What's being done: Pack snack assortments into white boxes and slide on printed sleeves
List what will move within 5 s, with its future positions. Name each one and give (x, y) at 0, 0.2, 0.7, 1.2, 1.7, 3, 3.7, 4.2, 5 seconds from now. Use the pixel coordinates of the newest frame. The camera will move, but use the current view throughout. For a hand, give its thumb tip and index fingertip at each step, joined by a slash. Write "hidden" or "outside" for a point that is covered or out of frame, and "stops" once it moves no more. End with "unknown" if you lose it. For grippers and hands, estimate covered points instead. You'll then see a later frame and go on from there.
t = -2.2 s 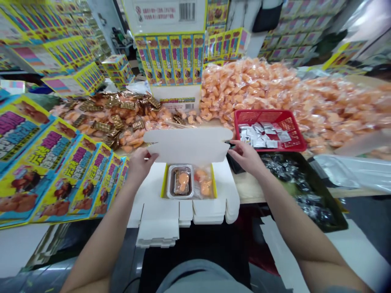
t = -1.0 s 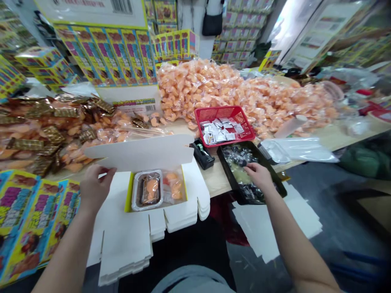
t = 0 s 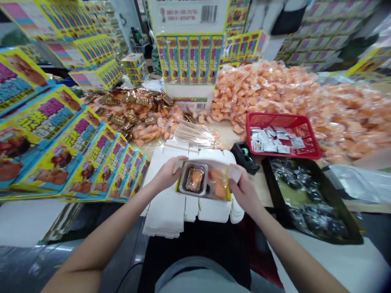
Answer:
printed snack box with white interior: (205, 179) (204, 197) (209, 204) (206, 169) (203, 167) (205, 175) (214, 173) (210, 171) (210, 173)
left hand: (180, 168)/(185, 160) (178, 199)/(184, 177) (183, 208)/(191, 189) (191, 173)/(186, 160) (187, 168)/(178, 151) (205, 180)/(221, 165) (210, 178)/(224, 165) (211, 180)/(217, 177) (225, 177)/(220, 170)
right hand: (231, 179)/(227, 170) (229, 207)/(229, 187) (235, 214)/(233, 194) (241, 148)/(235, 145) (234, 163)/(230, 158) (255, 160)/(251, 160) (258, 166)/(255, 171) (233, 178)/(232, 164) (239, 182)/(247, 169)

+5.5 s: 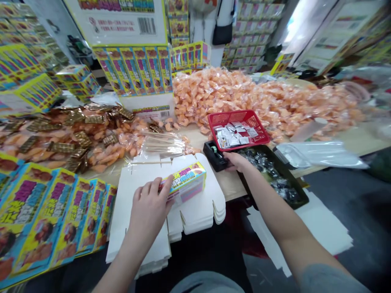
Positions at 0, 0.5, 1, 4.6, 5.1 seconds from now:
printed snack box with white interior: (182, 183) (183, 185) (175, 190) hidden hidden
left hand: (168, 201)/(171, 180) (169, 200)/(172, 182) (157, 212)/(161, 209) (150, 182)/(147, 177) (160, 179)/(166, 180)
right hand: (220, 153)/(221, 156) (226, 165)/(225, 168) (177, 203)/(182, 177) unknown

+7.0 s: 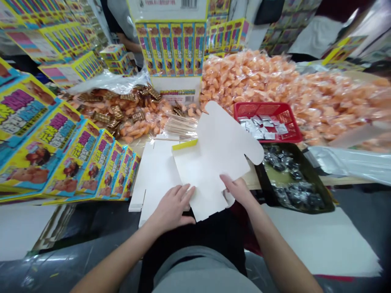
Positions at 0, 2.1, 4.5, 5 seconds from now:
printed snack box with white interior: (211, 163) (174, 184) (187, 161) (187, 168)
wrapped wooden skewer: hidden hidden (316, 74) (188, 174)
left hand: (194, 216)/(196, 190) (180, 220)/(186, 203) (147, 147)/(148, 138) (189, 199)/(191, 197)
right hand: (222, 180)/(221, 185) (187, 138)/(185, 140) (289, 125)/(292, 118) (192, 187)/(197, 186)

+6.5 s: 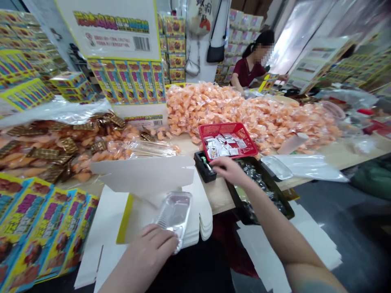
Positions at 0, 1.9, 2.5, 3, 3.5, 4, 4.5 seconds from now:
printed snack box with white interior: (150, 203) (156, 211) (164, 202) (165, 206) (165, 206) (165, 206) (163, 203)
empty foil tray: (175, 216) (141, 219) (147, 215) (149, 218) stops
left hand: (168, 242)/(180, 242) (151, 243)/(154, 224) (154, 239)/(156, 222) (111, 210)/(114, 203) (119, 154)/(120, 154) (144, 149)/(146, 149) (107, 162)/(101, 163)
right hand: (216, 169)/(211, 166) (235, 142)/(238, 143) (170, 225)/(166, 213) (199, 184)/(196, 188) (184, 134)/(187, 132) (170, 142)/(174, 141) (208, 157)/(212, 163)

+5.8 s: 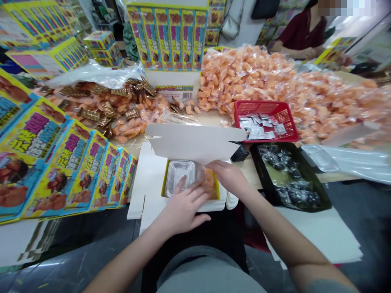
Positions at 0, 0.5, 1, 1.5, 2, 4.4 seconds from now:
small black wrapped packet: hidden hidden hidden hidden (276, 162) (210, 172)
left hand: (209, 214)/(211, 192) (213, 218)/(215, 194) (214, 219)/(215, 194) (191, 204)/(189, 189) (189, 200)/(188, 188) (125, 89)/(121, 93)
right hand: (212, 170)/(204, 168) (216, 163)/(213, 163) (218, 162)/(215, 163) (207, 186)/(206, 177) (279, 163)/(276, 158) unknown

